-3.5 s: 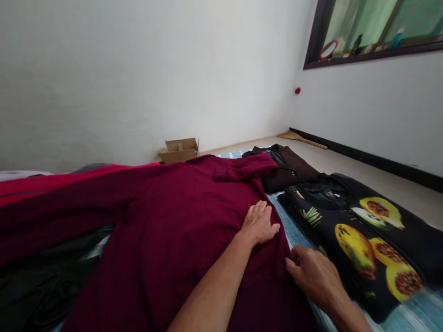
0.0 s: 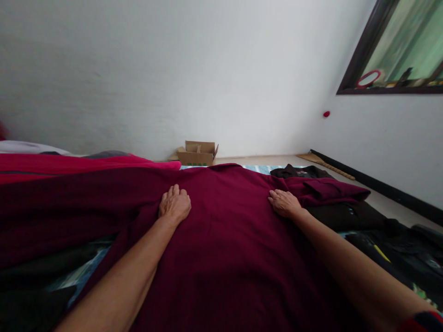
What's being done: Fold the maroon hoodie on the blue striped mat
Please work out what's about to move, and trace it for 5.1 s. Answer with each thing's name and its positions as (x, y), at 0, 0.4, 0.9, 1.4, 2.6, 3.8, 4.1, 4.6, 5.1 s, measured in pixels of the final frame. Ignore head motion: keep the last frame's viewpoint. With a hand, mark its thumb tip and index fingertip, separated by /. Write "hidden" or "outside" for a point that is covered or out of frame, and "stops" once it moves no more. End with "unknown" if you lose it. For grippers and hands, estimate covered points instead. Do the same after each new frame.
maroon hoodie: (228, 240) (228, 240) (228, 240) (228, 240) (224, 258) (226, 259) (226, 259) (226, 259) (229, 253)
left hand: (188, 197)/(184, 195) (190, 197)/(184, 198) (190, 197)/(185, 198) (187, 199)/(180, 196) (182, 186)/(181, 179) (174, 195)/(178, 188) (173, 196)/(176, 189) (169, 197)/(174, 192) (173, 187)/(175, 182)

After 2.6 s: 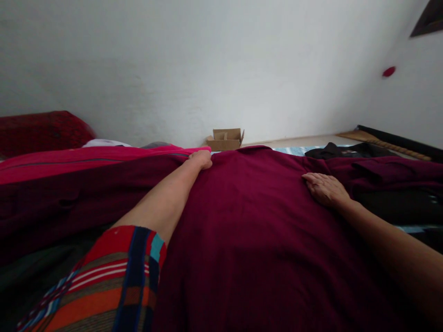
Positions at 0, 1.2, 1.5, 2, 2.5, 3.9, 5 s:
maroon hoodie: (256, 232) (257, 234) (257, 234) (257, 234) (260, 229) (258, 226) (251, 217)
left hand: (212, 167)/(211, 161) (206, 175)/(209, 169) (205, 175)/(207, 169) (202, 177)/(206, 172) (205, 168)/(205, 164) (248, 159)/(242, 156) (311, 187)/(300, 177)
right hand: (307, 182)/(302, 177) (308, 182)/(303, 177) (307, 182)/(303, 178) (309, 183)/(306, 182) (310, 181)/(307, 182) (307, 179)/(301, 178) (367, 171)/(373, 169)

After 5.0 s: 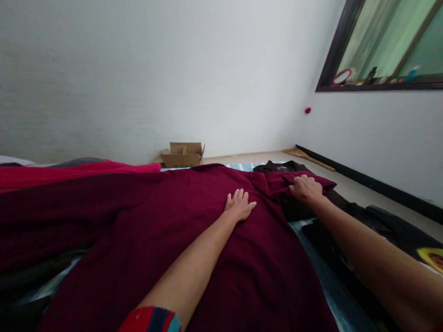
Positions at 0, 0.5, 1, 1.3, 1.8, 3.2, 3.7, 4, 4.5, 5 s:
maroon hoodie: (204, 240) (204, 241) (200, 244) (195, 247) (196, 255) (185, 255) (179, 273) (178, 280) (174, 281) (174, 272)
left hand: (256, 202)/(249, 194) (254, 188)/(252, 196) unknown
right hand: (290, 186)/(294, 185) (312, 160)/(305, 164) (243, 263)/(239, 280) (247, 293)/(245, 315) (309, 291)/(316, 299) unknown

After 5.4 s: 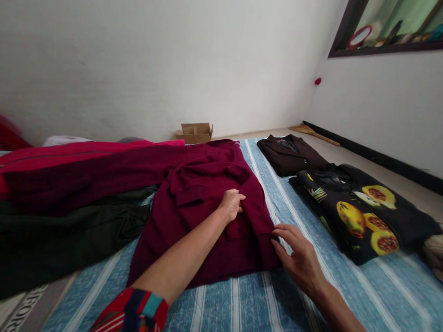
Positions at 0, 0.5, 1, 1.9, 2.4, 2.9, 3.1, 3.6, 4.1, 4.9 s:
maroon hoodie: (204, 198) (204, 200) (208, 199) (210, 201) (213, 208) (207, 215) (206, 214) (202, 203) (202, 207) (198, 211)
left hand: (247, 197)/(242, 192) (263, 222)/(259, 216) (263, 219)/(259, 214) (260, 224)/(256, 216) (150, 270)/(145, 266) (149, 272)/(143, 278) (181, 242)/(174, 243) (214, 201)/(209, 200) (211, 197)/(209, 195) (209, 200)/(209, 199)
right hand: (276, 241)/(271, 236) (265, 261)/(265, 235) (276, 256)/(273, 230) (276, 250)/(273, 226) (284, 245)/(287, 224) (274, 238)/(270, 226) (250, 227)/(248, 220) (216, 196)/(215, 201) (211, 194)/(210, 202) (200, 203)/(223, 214)

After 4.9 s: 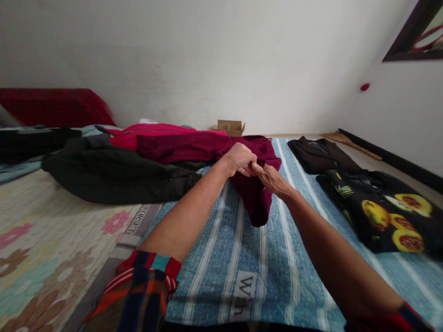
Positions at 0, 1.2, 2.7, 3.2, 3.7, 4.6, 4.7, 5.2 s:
left hand: (256, 164)/(257, 163) (202, 213)/(195, 212) (211, 201)/(207, 202) unknown
right hand: (252, 163)/(264, 176) (322, 215)/(329, 209) (315, 212)/(314, 218) (317, 213)/(315, 221) (312, 205)/(315, 211) (315, 207)/(316, 213) stops

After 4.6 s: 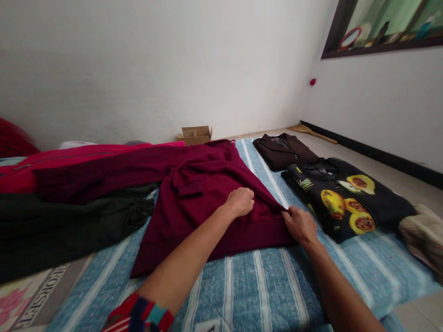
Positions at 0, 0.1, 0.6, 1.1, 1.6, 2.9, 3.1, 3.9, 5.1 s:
left hand: (251, 201)/(251, 205) (259, 196)/(260, 197) (264, 194)/(262, 179) (269, 192)/(277, 175) (265, 204)/(266, 197) (247, 227)/(245, 217) (250, 227)/(246, 215) (252, 229)/(247, 211) (251, 230)/(230, 210)
right hand: (284, 211)/(287, 217) (284, 211)/(287, 217) (283, 210)/(287, 218) (285, 210)/(288, 218) (286, 210)/(288, 218) (286, 212)/(289, 218) (287, 212)/(292, 217) (278, 196)/(282, 198) (279, 202)/(288, 206)

